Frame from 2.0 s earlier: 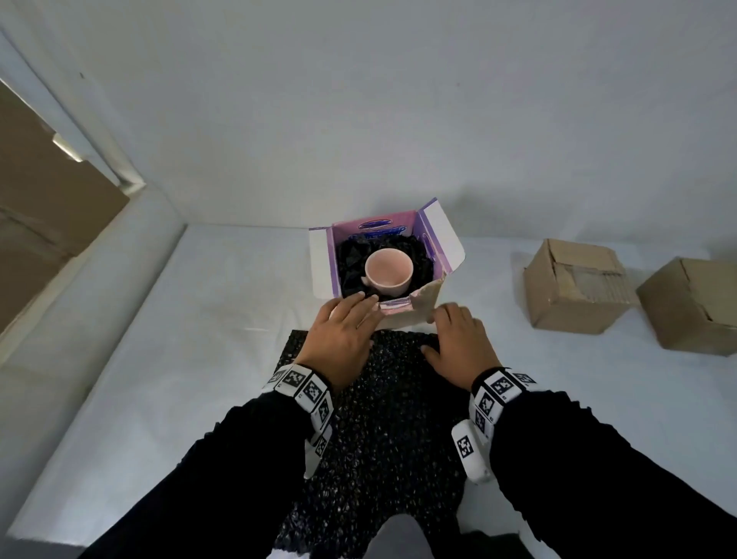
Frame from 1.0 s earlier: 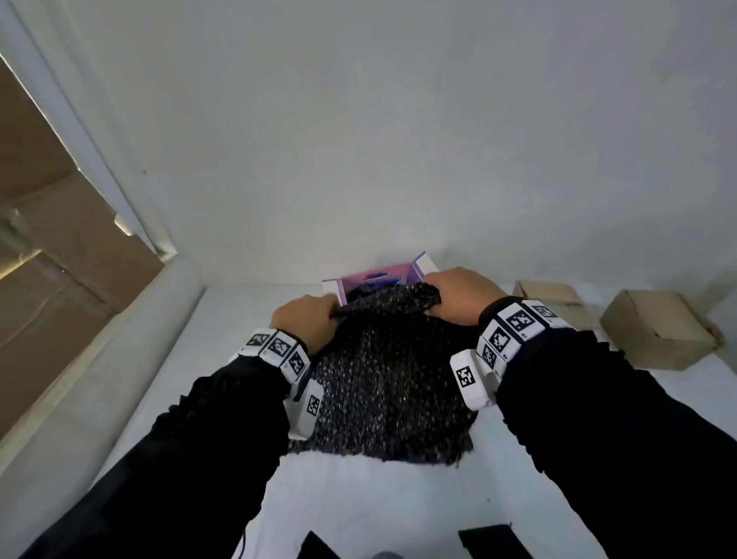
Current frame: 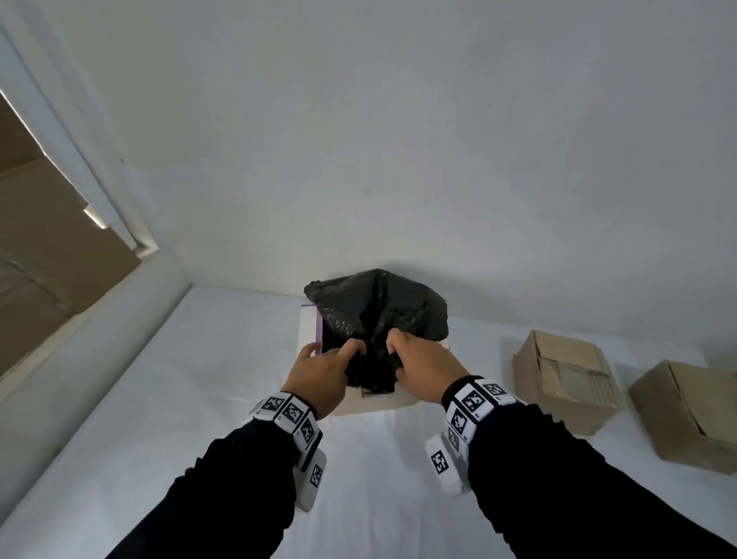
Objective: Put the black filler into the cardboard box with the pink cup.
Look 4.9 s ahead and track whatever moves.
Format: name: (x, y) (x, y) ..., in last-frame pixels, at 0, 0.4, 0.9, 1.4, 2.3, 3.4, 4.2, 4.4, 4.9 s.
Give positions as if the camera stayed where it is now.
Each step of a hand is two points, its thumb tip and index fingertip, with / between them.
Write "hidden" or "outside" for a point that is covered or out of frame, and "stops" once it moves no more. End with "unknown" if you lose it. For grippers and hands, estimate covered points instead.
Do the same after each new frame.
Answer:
black bubble wrap sheet: (375, 317) (371, 332) (370, 337) (370, 333) (375, 348) (363, 362) (362, 364) (362, 362) (367, 356)
left hand: (342, 371)/(359, 349) (358, 410)/(343, 388) (350, 396)/(338, 388) (355, 388)/(331, 402) (359, 348)/(339, 354) (340, 344)/(336, 344) (342, 345)/(337, 344) (349, 347)/(349, 338) (351, 407)/(347, 400)
right hand: (399, 364)/(396, 353) (378, 399)/(397, 393) (391, 382)/(389, 381) (390, 393)/(395, 399) (407, 323)/(414, 303) (370, 347)/(379, 327) (381, 340)/(380, 332) (367, 356)/(373, 356) (373, 407)/(380, 390)

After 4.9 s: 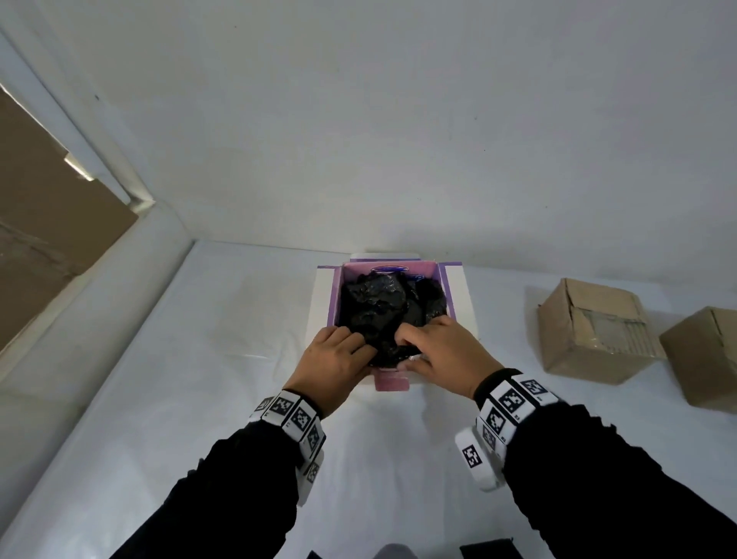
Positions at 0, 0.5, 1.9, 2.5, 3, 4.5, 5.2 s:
black bubble wrap sheet: (388, 311) (390, 320) (371, 324) (368, 326) (373, 324) (385, 328) (377, 330)
left hand: (374, 364)/(369, 356) (371, 375)/(365, 368) (364, 359)/(342, 344) (361, 354)/(347, 333) (368, 359)/(354, 375) (386, 373)/(363, 359) (350, 349)/(356, 297)
right hand: (397, 363)/(403, 346) (383, 360)/(403, 374) (390, 308)/(374, 299) (379, 311)/(361, 301) (403, 304)/(388, 289) (395, 375)/(437, 372) (394, 367)/(393, 318)

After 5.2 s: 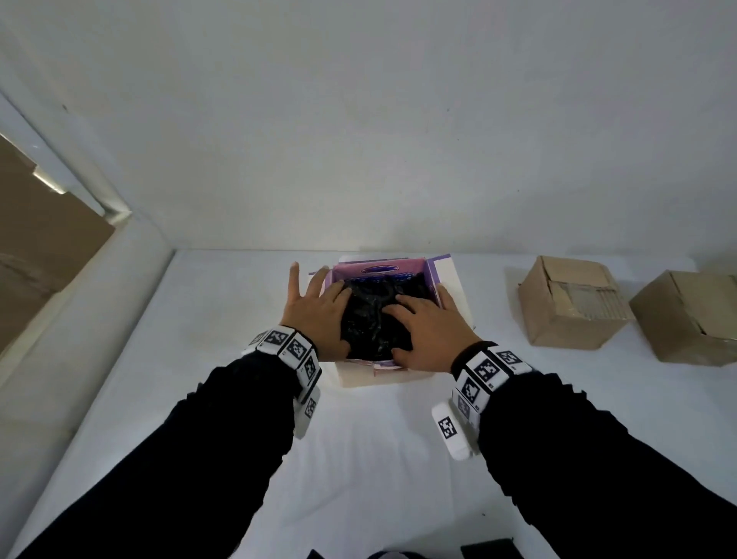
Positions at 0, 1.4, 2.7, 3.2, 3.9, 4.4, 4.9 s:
black bubble wrap sheet: (374, 316) (385, 321) (383, 346) stops
cardboard box with purple lining: (382, 323) (382, 323) (390, 326) (388, 325) (395, 328) stops
left hand: (348, 340)/(348, 289) (335, 372)/(334, 369) (346, 330)/(342, 287) (344, 335)/(347, 304) (346, 331)/(344, 326) (338, 343)/(335, 344) (334, 346)/(334, 335)
right hand: (391, 352)/(386, 306) (403, 349)/(413, 337) (434, 295)/(441, 271) (429, 262)/(430, 248) (457, 340)/(448, 314) (442, 362)/(443, 359) (445, 366)/(444, 362)

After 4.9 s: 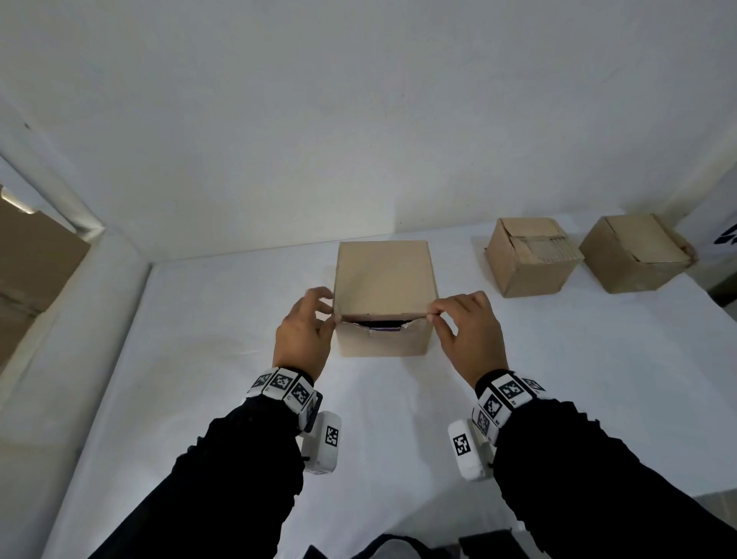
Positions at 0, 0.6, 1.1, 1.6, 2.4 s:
cardboard box with purple lining: (385, 297) (385, 298) (385, 298) (385, 295) (385, 280)
left hand: (334, 316)/(333, 306) (351, 333)/(355, 322) (363, 332)/(364, 316) (378, 336)/(364, 318) (371, 301)/(363, 298)
right hand: (436, 316)/(435, 312) (406, 330)/(409, 330) (403, 328)/(405, 335) (402, 322)/(406, 323) (399, 299)/(414, 289)

